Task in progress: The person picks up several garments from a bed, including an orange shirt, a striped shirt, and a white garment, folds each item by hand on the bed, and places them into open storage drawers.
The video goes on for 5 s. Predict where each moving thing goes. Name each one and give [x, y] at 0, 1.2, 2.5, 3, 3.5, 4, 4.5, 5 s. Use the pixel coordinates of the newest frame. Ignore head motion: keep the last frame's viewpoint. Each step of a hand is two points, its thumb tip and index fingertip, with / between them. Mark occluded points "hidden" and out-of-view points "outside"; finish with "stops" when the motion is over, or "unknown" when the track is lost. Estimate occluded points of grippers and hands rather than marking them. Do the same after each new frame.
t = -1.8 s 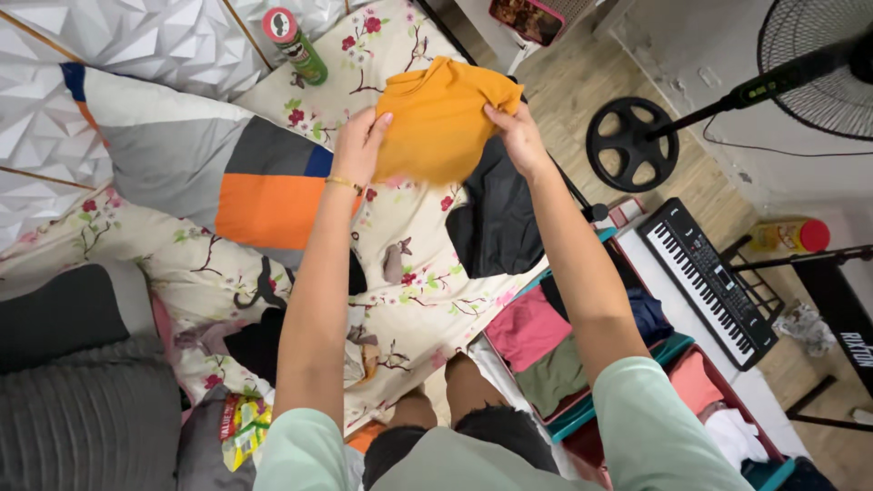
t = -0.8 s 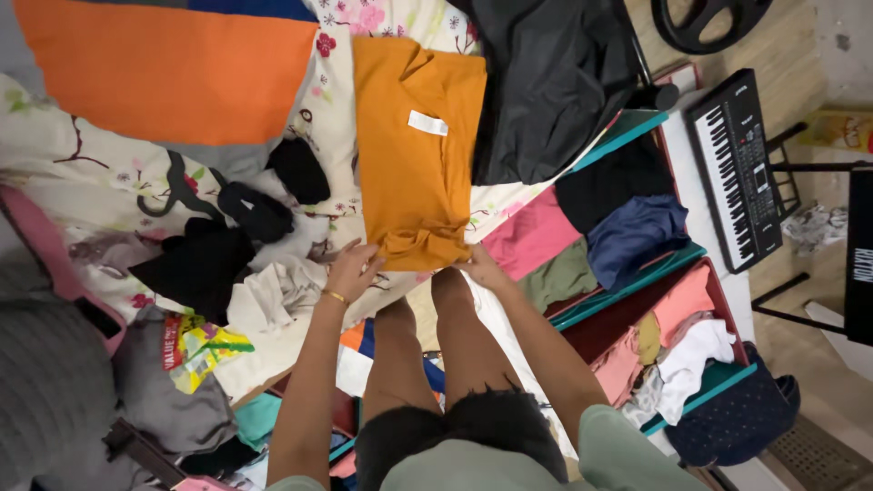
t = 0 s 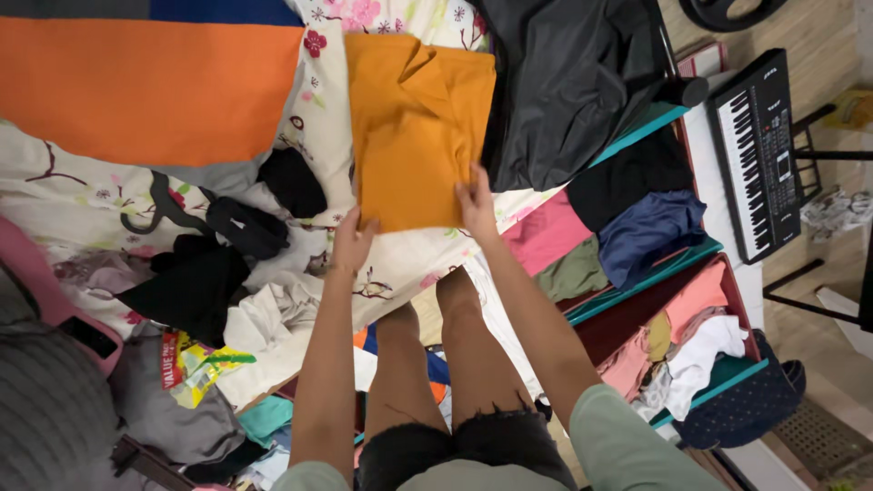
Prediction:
orange shirt: [416, 136] [421, 213] [404, 158] [406, 144] [402, 153] [397, 149] [336, 318] [324, 485]
left hand: [376, 222]/[367, 206] [402, 274]/[396, 265] [384, 251]/[379, 239] [376, 162]/[340, 136] [361, 190]/[338, 171] [368, 206]/[339, 195] [345, 362]/[359, 331] outside/[346, 480]
right hand: [459, 186]/[470, 166] [487, 255]/[474, 244] [475, 225]/[468, 214] [469, 137]/[468, 127] [460, 159]/[465, 137] [402, 201]/[375, 169] [354, 322]/[341, 299] [309, 483]/[304, 472]

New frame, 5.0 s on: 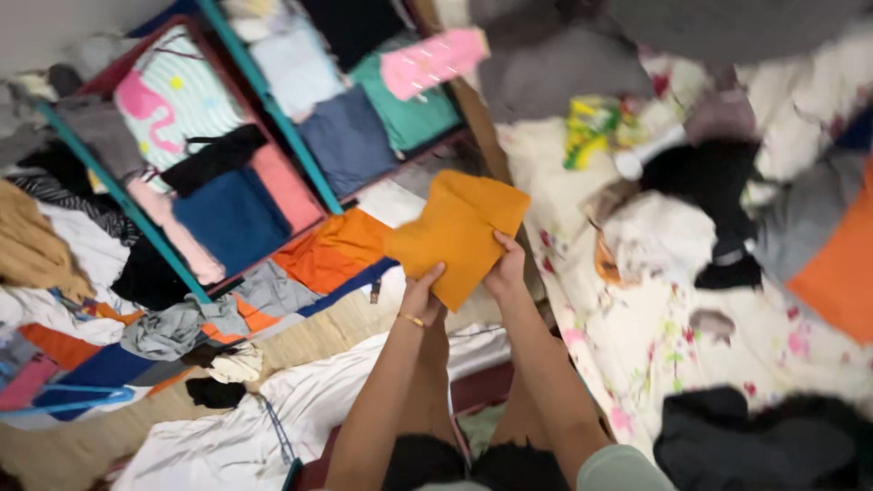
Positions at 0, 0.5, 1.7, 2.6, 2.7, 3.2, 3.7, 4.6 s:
orange shirt: [458, 232] [431, 163] [396, 90] [412, 84] stops
black and white striped shirt: [79, 205] [79, 205] [79, 205] [79, 205] [79, 205] [79, 205] [79, 205] [120, 211]
left hand: [441, 267]/[430, 247] [411, 227]/[415, 229] [424, 136]/[409, 83] [327, 180]/[290, 170] [308, 211]/[267, 207] [219, 352]/[175, 365] [139, 396]/[101, 407] [145, 291]/[125, 294]
right hand: [496, 230]/[482, 213] [445, 153]/[438, 143] [415, 90]/[401, 58] [313, 168]/[292, 138] [295, 193]/[273, 168] [223, 339]/[200, 328] [142, 332]/[130, 328] [160, 226]/[155, 217]

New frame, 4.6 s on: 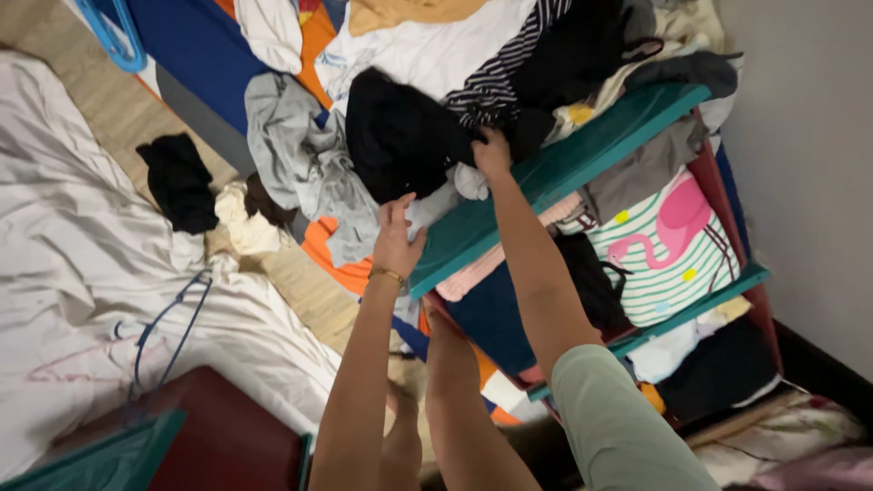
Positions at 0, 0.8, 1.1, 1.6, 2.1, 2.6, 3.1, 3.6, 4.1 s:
black and white striped shirt: [494, 85] [368, 490] outside outside outside outside outside outside outside
left hand: [424, 231]/[412, 195] [351, 342]/[350, 311] outside outside outside outside outside outside outside
right hand: [471, 136]/[480, 120] outside outside outside outside outside outside outside outside

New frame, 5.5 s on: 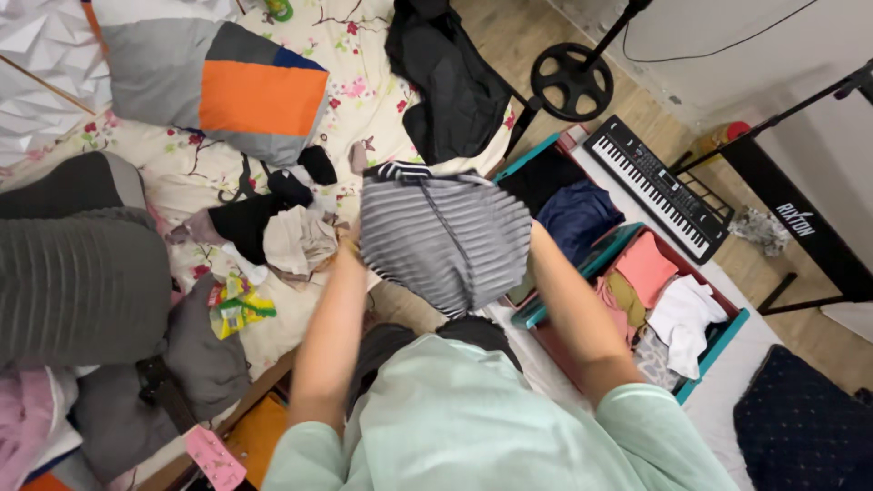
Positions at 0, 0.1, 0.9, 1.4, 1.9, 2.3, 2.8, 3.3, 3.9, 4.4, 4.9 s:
black and white striped shirt: [443, 235] [432, 250] [374, 214] [434, 218] [393, 214] [369, 222] [367, 211] [356, 228] [328, 236] [358, 217] [332, 210]
left hand: [377, 186]/[401, 194] [405, 208]/[415, 227] [331, 170]/[341, 163] [414, 250]/[410, 234] [409, 166]/[423, 170] [355, 157]/[361, 140] [367, 200]/[387, 191] [341, 202]/[365, 196] [260, 192]/[270, 191] [267, 190]/[258, 203] [267, 205]/[234, 167]
right hand: [475, 237]/[474, 236] [481, 238]/[481, 237] [441, 197]/[425, 192] [458, 151]/[441, 144] [444, 225]/[427, 233] [414, 228]/[406, 228] [374, 220]/[357, 221] [361, 214]/[335, 222] [417, 238]/[416, 225] [450, 176]/[464, 160] [464, 156]/[470, 145]

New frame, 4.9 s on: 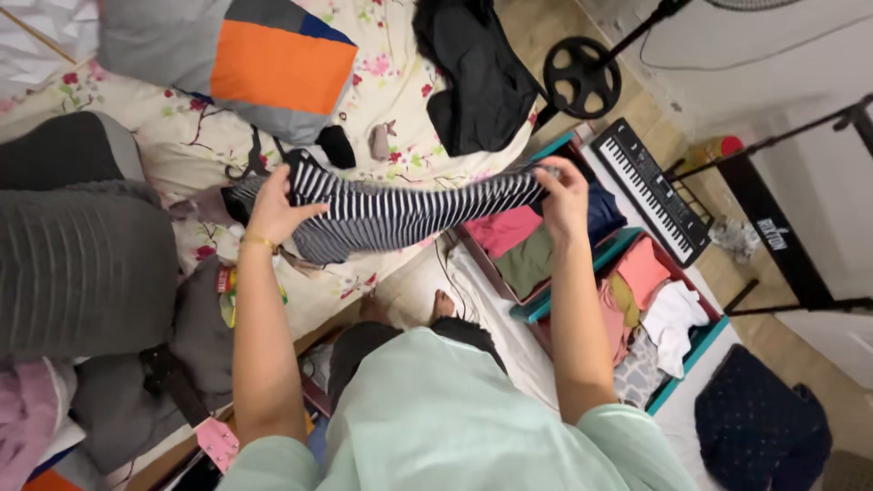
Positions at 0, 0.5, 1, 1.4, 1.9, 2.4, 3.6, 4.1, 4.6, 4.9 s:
black and white striped shirt: [396, 211] [417, 201] [400, 227] [407, 220] [430, 232] [398, 233] [526, 270] [588, 331] [578, 303] [511, 272]
left hand: [327, 202]/[289, 156] [434, 189]/[431, 165] [414, 194]/[413, 188] [413, 185]/[413, 169] [413, 205]/[407, 190] [368, 133]/[362, 118] [457, 193]/[461, 185] [428, 244]/[441, 238] [452, 188]/[440, 178] [396, 180]/[394, 190]
right hand: [538, 167]/[545, 156] [425, 207]/[426, 168] [435, 230]/[430, 205] [422, 256]/[423, 244] [482, 244]/[487, 250] [489, 295]/[492, 290] [648, 322]/[650, 316] [774, 351]/[775, 344] [731, 287]/[757, 292] [635, 261]/[642, 254]

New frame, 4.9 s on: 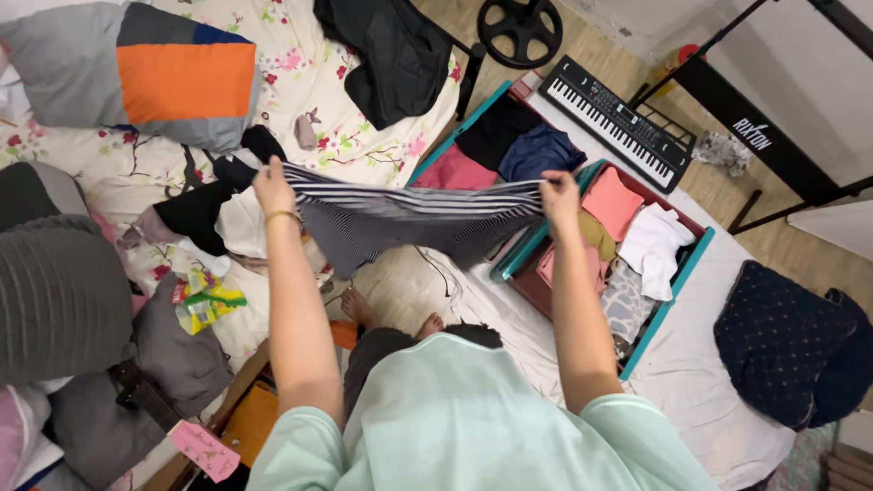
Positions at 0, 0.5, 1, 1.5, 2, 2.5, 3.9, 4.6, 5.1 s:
black and white striped shirt: [416, 218] [426, 207] [425, 223] [418, 206] [420, 190] [428, 189] [398, 184] [399, 174] [389, 170]
left hand: [276, 151]/[282, 163] [423, 188]/[419, 193] [411, 197]/[421, 189] [421, 221]/[411, 201] [392, 212]/[389, 200] [377, 217]/[392, 212] [328, 198]/[335, 190] [330, 173]/[336, 163] [308, 159]/[326, 152]
right hand: [541, 179]/[546, 169] [439, 191]/[442, 184] [443, 200]/[446, 187] [451, 194]/[453, 184] [466, 167]/[468, 158] [472, 152]/[476, 143] [468, 159]/[470, 149] [471, 159]/[465, 152] [467, 153]/[461, 145]

